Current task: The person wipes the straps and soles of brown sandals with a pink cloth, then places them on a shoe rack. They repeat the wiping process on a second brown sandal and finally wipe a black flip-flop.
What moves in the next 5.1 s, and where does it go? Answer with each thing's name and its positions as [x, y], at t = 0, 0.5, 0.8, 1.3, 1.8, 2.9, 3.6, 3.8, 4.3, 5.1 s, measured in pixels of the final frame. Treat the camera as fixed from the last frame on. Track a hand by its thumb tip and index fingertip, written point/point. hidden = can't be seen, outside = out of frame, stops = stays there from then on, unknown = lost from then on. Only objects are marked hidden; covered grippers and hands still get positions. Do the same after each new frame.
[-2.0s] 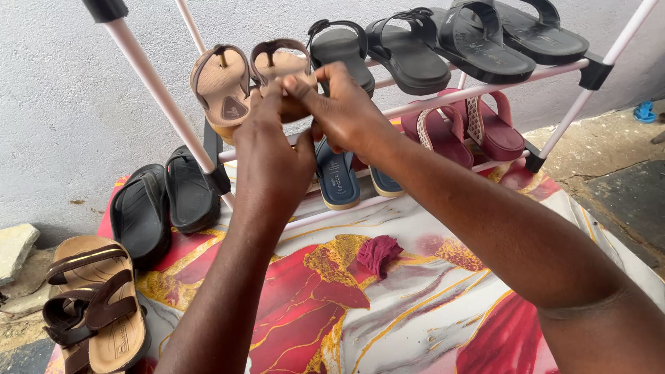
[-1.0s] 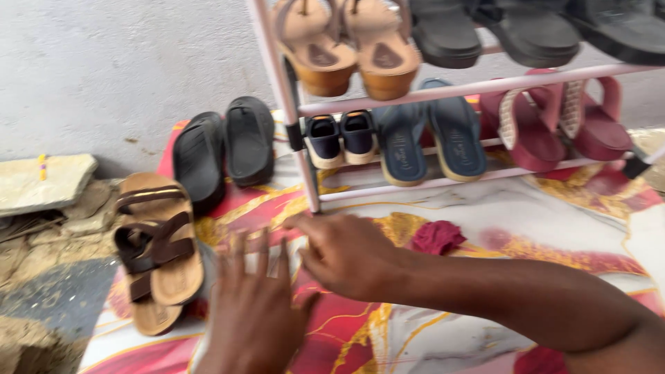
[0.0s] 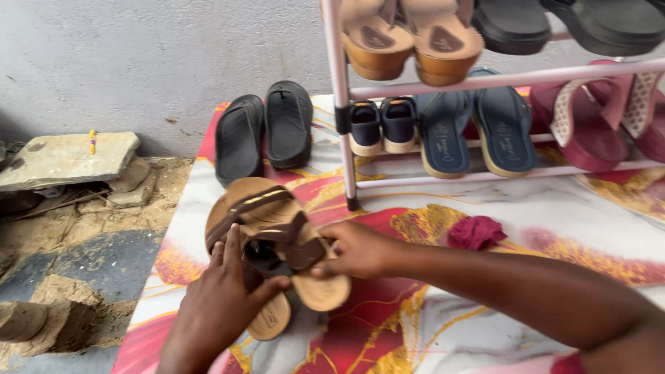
brown strappy sandal: [288, 242] [420, 281] [432, 270] [428, 244] [422, 242] [446, 236] [448, 230] [443, 233] stops
brown strappy sandal: [244, 270] [252, 248] stops
pink cloth: [476, 233] [476, 233] [476, 233] [485, 210] [473, 234] [498, 215] [496, 228] [495, 228] [475, 217] [473, 246]
left hand: [284, 284]/[227, 224] [413, 324]/[381, 265] [396, 271]/[408, 240] [408, 222]/[416, 209] [445, 289]/[456, 225] [442, 280]/[433, 209] [444, 275]/[434, 206] [442, 276]/[431, 207] [442, 276]/[431, 207] [438, 275]/[438, 207]
right hand: [315, 277]/[303, 257] [438, 323]/[424, 291] [478, 254]/[476, 231] [496, 219]/[482, 202] [466, 247]/[471, 206] [499, 223]/[497, 213] [492, 234]/[484, 213] [488, 235]/[481, 216] [499, 228]/[481, 207] [488, 254]/[472, 251]

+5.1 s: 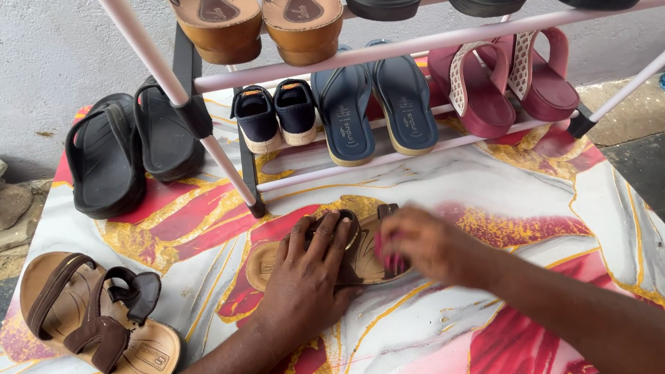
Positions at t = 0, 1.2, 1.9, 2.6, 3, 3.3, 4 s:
brown strappy sandal: [349, 251] [352, 254] [356, 258] [353, 252] [365, 242] [370, 242] [366, 252]
pink cloth: [390, 252] [383, 266] [395, 223] [394, 216] [393, 211] [389, 220] [381, 239]
left hand: [357, 292]/[347, 216] [359, 300]/[348, 228] [349, 293]/[351, 251] [359, 294]/[350, 245] [361, 309]/[369, 251] [363, 303]/[364, 238] [365, 311]/[351, 225]
right hand: [406, 259]/[387, 260] [399, 273]/[379, 265] [407, 225]/[394, 225] [390, 284]/[374, 273] [393, 244]/[390, 219] [404, 252]/[395, 236] [404, 260]/[392, 237]

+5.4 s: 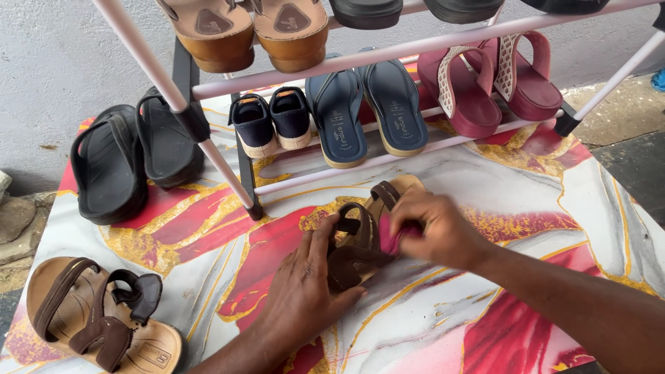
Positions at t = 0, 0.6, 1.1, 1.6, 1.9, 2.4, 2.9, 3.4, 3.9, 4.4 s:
brown strappy sandal: [356, 245] [350, 241] [351, 240] [366, 236] [364, 238] [365, 236] [367, 239] [369, 254] [388, 273] [368, 281]
pink cloth: [391, 235] [386, 257] [373, 250] [356, 274] [374, 244] [367, 246] [384, 229] [393, 229] [399, 251] [404, 265]
left hand: [361, 294]/[331, 209] [356, 287]/[324, 231] [359, 290]/[333, 236] [351, 288]/[359, 251] [357, 296]/[363, 266] [355, 291]/[364, 257] [358, 291]/[369, 243] [357, 300]/[381, 252] [369, 300]/[367, 253] [360, 293]/[353, 258]
right hand: [400, 239]/[395, 232] [397, 263]/[389, 264] [375, 267]/[368, 247] [375, 301]/[357, 290] [377, 270]/[369, 258] [372, 272]/[368, 260] [383, 236]/[386, 226] [386, 240]/[382, 234] [392, 269]/[381, 246] [396, 285]/[384, 256]

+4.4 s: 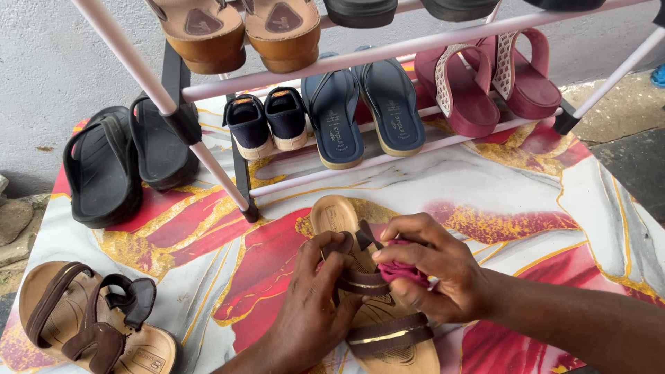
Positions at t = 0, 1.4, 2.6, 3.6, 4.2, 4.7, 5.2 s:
brown strappy sandal: [366, 286] [341, 298] [347, 296] [348, 298] [354, 299] [342, 297] [303, 305]
pink cloth: [401, 270] [378, 263] [365, 293] [368, 257] [378, 234] [391, 218] [355, 284]
left hand: [358, 297]/[351, 263] [335, 281]/[323, 273] [354, 280]/[365, 247] [355, 281]/[374, 258] [335, 296]/[349, 279] [321, 281]/[321, 273] [301, 278]/[323, 261]
right hand: [393, 290]/[381, 261] [389, 267]/[386, 263] [385, 311]/[371, 300] [391, 279]/[376, 263] [393, 242]/[382, 237] [396, 224]/[386, 214] [380, 285]/[366, 279]

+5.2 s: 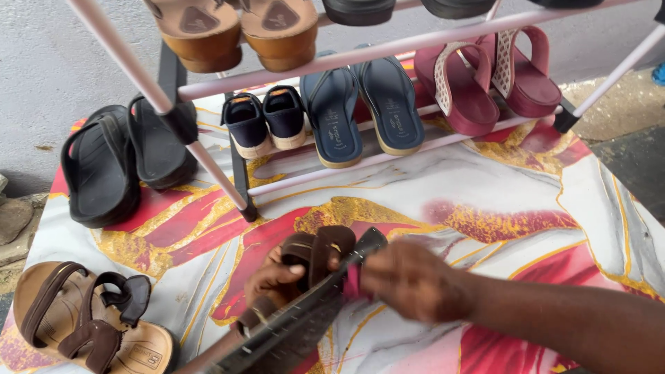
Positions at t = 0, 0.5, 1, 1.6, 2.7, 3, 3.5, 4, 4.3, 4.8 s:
brown strappy sandal: [301, 301] [300, 306] [265, 285] [348, 249] [341, 254] [342, 256] [356, 263] [355, 273] [350, 261] [358, 293]
pink cloth: [353, 280] [344, 293] [371, 243] hidden [353, 280] [343, 302] [352, 299] [365, 264] [358, 264] [373, 247]
left hand: [299, 274]/[321, 257] [297, 274]/[318, 247] [282, 257]/[307, 247] [330, 292]/[335, 243] [299, 246]/[364, 231] [278, 240]/[366, 230] [289, 257]/[380, 250] [279, 281]/[387, 255] [258, 254]/[373, 229] [363, 356]/[384, 294]
right hand: [378, 281]/[364, 275] [375, 296]/[352, 289] [381, 255]/[367, 248] [379, 259]/[369, 244] [368, 300]/[354, 277] [369, 318]/[342, 300] [374, 308]/[353, 289] [384, 270]/[373, 259] [372, 288]/[362, 277] [389, 245]/[379, 240]

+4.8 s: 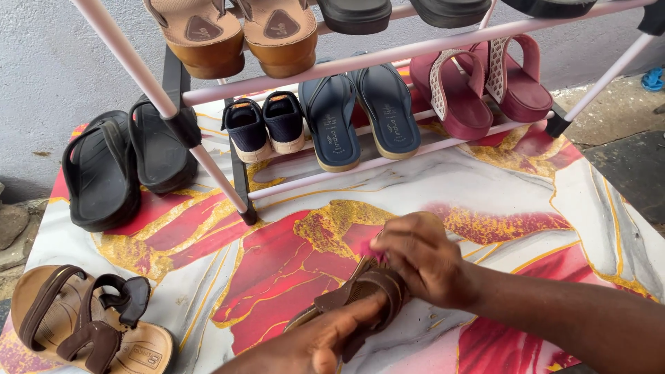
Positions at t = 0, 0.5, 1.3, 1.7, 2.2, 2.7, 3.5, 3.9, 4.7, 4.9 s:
brown strappy sandal: [359, 296] [362, 276] [361, 275] [356, 288] [354, 312] [353, 284] [328, 257] [331, 250] [347, 263] [342, 263]
pink cloth: [373, 250] [338, 322] [357, 309] [368, 275] [357, 303] [348, 295] [359, 264] [336, 299] [331, 328] [354, 278]
left hand: [364, 358]/[385, 297] [365, 346]/[380, 325] [376, 352]/[379, 320] [310, 326]/[364, 319] [299, 246]/[373, 275] [278, 247]/[368, 252] [265, 253]/[340, 214] [268, 255]/[349, 223] [267, 249]/[359, 234] [262, 250]/[365, 236]
right hand: [389, 248]/[379, 243] [376, 350]/[348, 330] [380, 335]/[355, 311] [398, 292]/[377, 279] [387, 329]/[372, 316] [377, 321]/[366, 308] [371, 275]/[361, 272] [361, 313]/[343, 302] [371, 350]/[346, 335] [376, 289]/[362, 275]

